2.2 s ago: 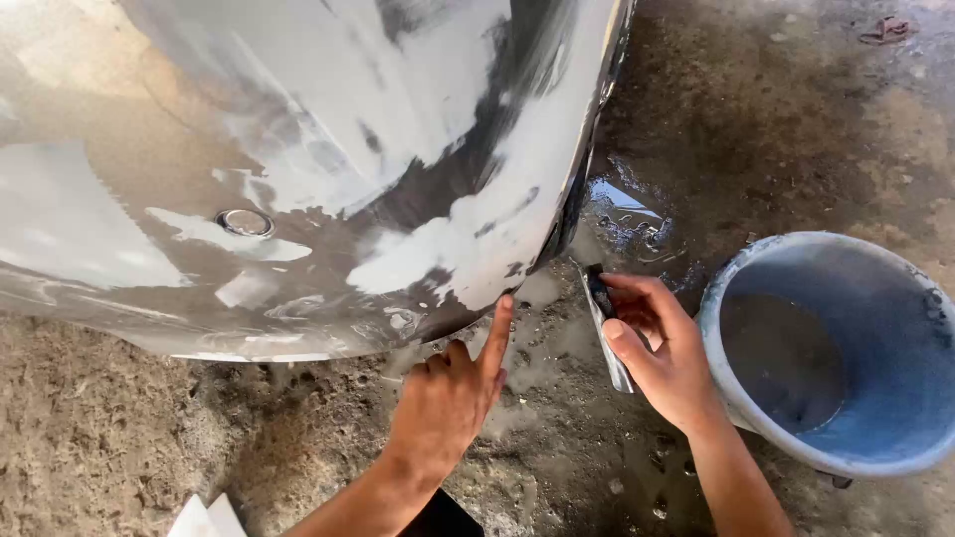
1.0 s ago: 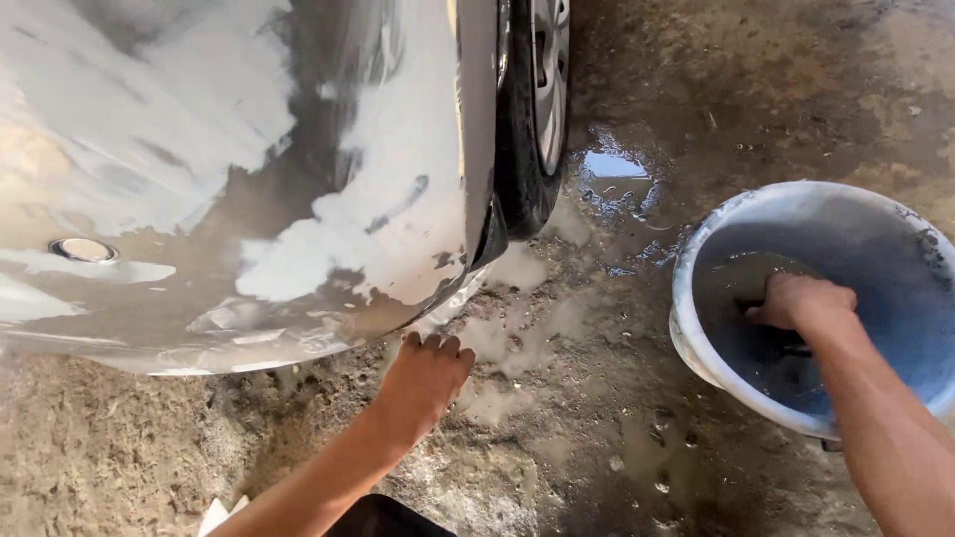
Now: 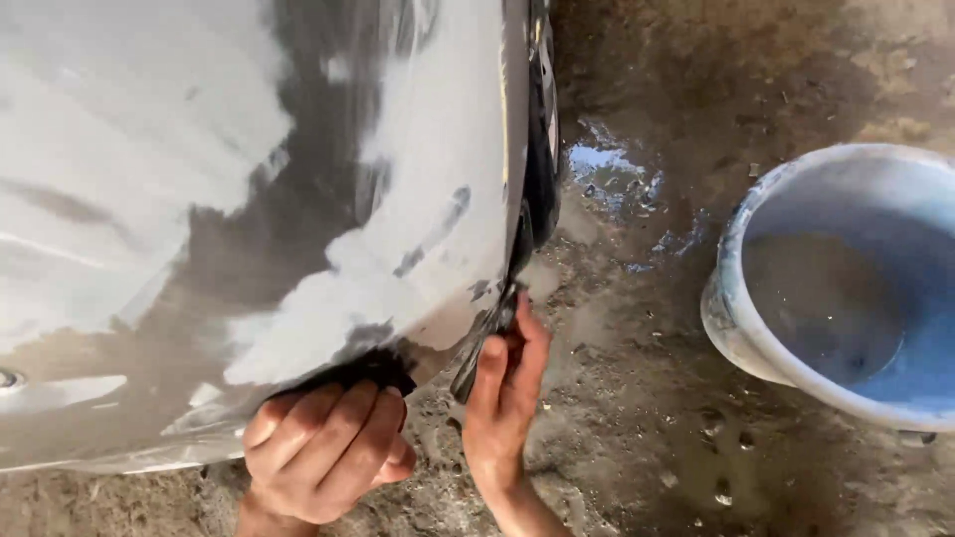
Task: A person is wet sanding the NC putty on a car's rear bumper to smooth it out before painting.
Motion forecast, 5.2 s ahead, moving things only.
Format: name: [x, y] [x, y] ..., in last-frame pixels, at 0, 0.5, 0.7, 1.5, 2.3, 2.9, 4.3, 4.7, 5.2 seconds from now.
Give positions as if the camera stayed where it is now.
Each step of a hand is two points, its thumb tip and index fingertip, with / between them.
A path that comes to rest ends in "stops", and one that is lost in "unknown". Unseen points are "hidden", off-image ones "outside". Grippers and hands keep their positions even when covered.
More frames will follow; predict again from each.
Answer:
black sanding block with sandpaper: [486, 346] [491, 337] [488, 344] [532, 273] [727, 262] hidden outside hidden outside
red and black wet rag: [373, 373] [372, 371] [384, 368] [381, 367] hidden hidden hidden hidden outside
left hand: [390, 440]/[393, 396] [398, 433]/[396, 396] [400, 432]/[410, 392] [413, 437]/[413, 390] [555, 387]/[555, 393] [809, 284]/[798, 288] outside unknown
right hand: [499, 346]/[505, 308] [509, 331]/[514, 298] [499, 349]/[523, 317] [531, 279]/[554, 248] [731, 245]/[734, 216] [779, 238]/[784, 256] outside unknown

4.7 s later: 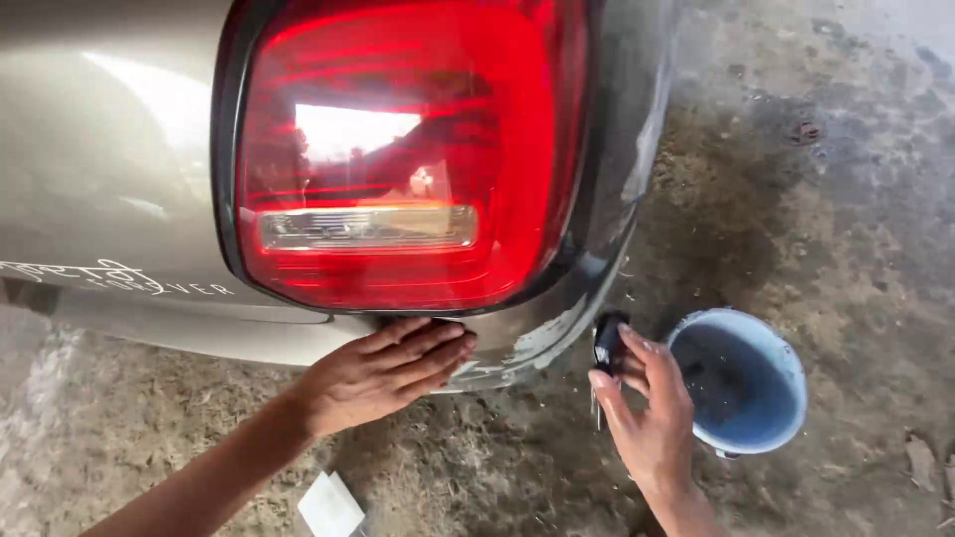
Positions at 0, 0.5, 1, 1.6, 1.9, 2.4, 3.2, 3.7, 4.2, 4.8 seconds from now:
black sanding block with sandpaper: [606, 351] [572, 316] [537, 366] [538, 360] [558, 343] [520, 366] [524, 372] [507, 372] [493, 378] [514, 365]
red and black wet rag: hidden [429, 392] [412, 408] [406, 405] [405, 412] [405, 406] [404, 407] [403, 409] stops
left hand: [428, 370]/[468, 350] [441, 376]/[466, 361] [440, 395]/[462, 380] [436, 388]/[455, 383] [435, 403]/[455, 385] [433, 387]/[455, 382] [434, 394]/[456, 383] [433, 393]/[452, 383] [428, 393]/[450, 384] [426, 406]/[444, 381]
right hand: [595, 377]/[622, 335] [567, 325]/[581, 308] [522, 363]/[549, 356] [532, 354]/[551, 345] [551, 339]/[565, 333] [509, 362]/[530, 357] [515, 361]/[536, 358] [497, 369]/[518, 363] [475, 377]/[500, 368] [504, 363]/[523, 354]

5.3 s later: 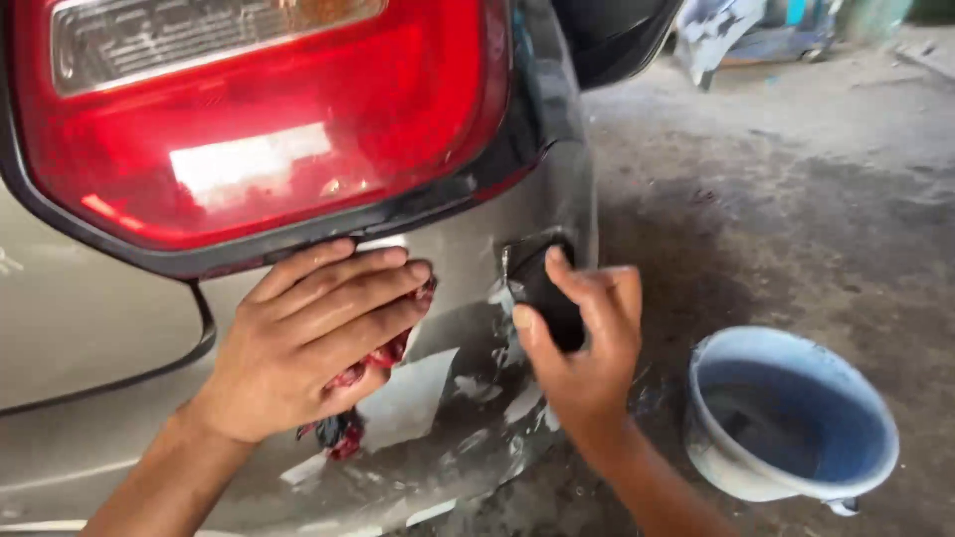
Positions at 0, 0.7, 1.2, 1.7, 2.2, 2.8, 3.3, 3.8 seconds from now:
black sanding block with sandpaper: [543, 291] [564, 297] [584, 265] [579, 269] [597, 213] [590, 261] [591, 208] [553, 351]
left hand: [394, 338]/[423, 306] [393, 357]/[419, 318] [392, 358]/[420, 321] [396, 352]/[420, 314] [392, 361]/[416, 316] [392, 340]/[424, 313] [394, 342]/[422, 316] [400, 343]/[425, 307]
right hand: [523, 303]/[549, 257] [543, 294]/[561, 255] [575, 264]/[589, 239] [568, 269]/[577, 253] [582, 211]/[598, 190] [583, 253]/[590, 239] [582, 209]/[592, 190] [535, 367]/[561, 330]

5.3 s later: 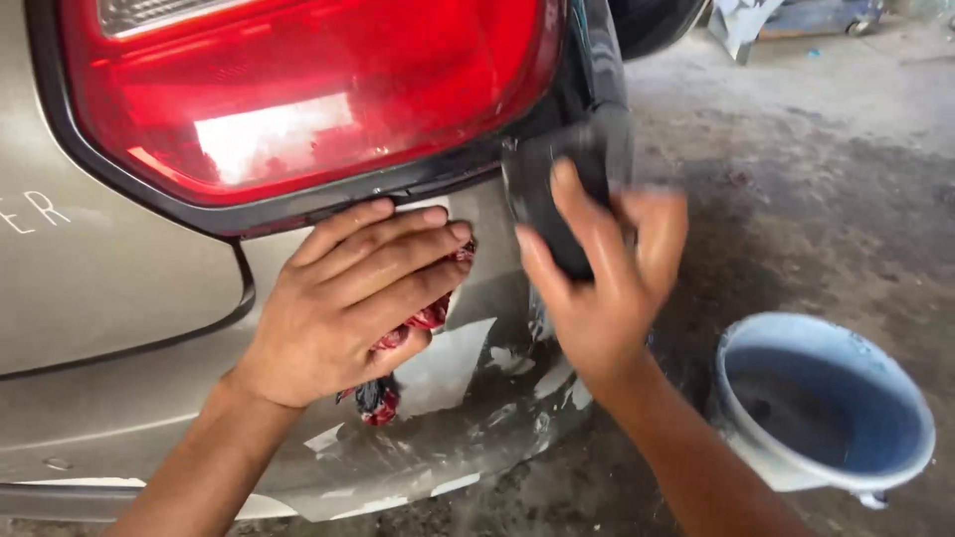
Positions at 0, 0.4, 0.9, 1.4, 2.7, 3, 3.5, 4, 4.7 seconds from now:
black sanding block with sandpaper: [557, 197] [559, 307] [616, 220] [628, 191] [612, 283] [575, 338] [625, 194] [545, 321] [605, 238]
left hand: [431, 297]/[466, 265] [433, 307]/[458, 264] [438, 306]/[464, 270] [437, 317]/[459, 270] [429, 309]/[453, 276] [424, 307]/[448, 273] [425, 296]/[452, 273] [431, 319]/[448, 270] [431, 314]/[446, 263]
right hand: [530, 214]/[564, 173] [534, 316]/[562, 285] [589, 220]/[625, 182] [610, 197]/[630, 163] [602, 273]/[618, 249] [554, 353]/[592, 326] [607, 194]/[628, 169] [516, 340]/[550, 305] [586, 220]/[597, 183]

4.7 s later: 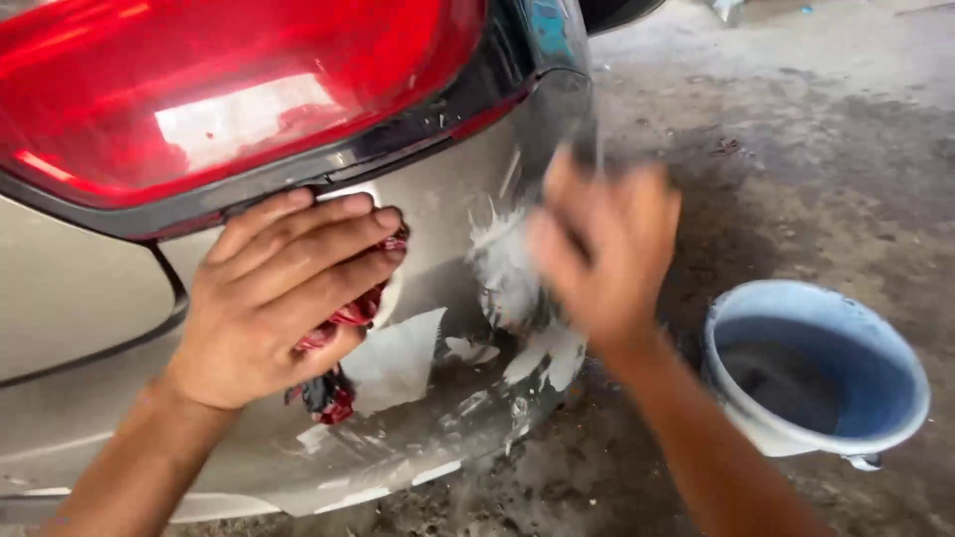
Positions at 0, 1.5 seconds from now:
black sanding block with sandpaper: [567, 224] [789, 521]
left hand: [379, 317]/[393, 262] [540, 415]/[572, 402]
right hand: [547, 207]/[555, 167] [798, 515]/[762, 471]

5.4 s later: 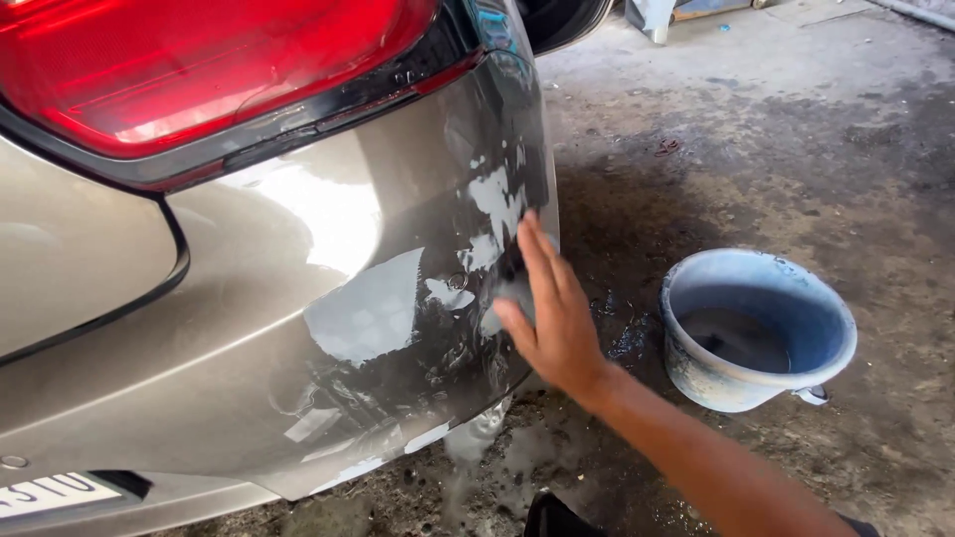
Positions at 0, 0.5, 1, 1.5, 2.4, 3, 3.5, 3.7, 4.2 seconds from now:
black sanding block with sandpaper: hidden hidden [541, 474] [552, 274] [531, 188] [504, 257] [499, 218] [516, 251] [505, 221]
red and black wet rag: hidden hidden [526, 511] [478, 420] [305, 293] [305, 285] [306, 281] stops
right hand: [494, 297]/[520, 225] [488, 276]/[517, 206] outside/[529, 430] [555, 313]/[563, 242] [530, 197]/[546, 152] [488, 280]/[516, 233] [492, 219]/[512, 176] [509, 263]/[526, 223] [474, 239]/[499, 204]

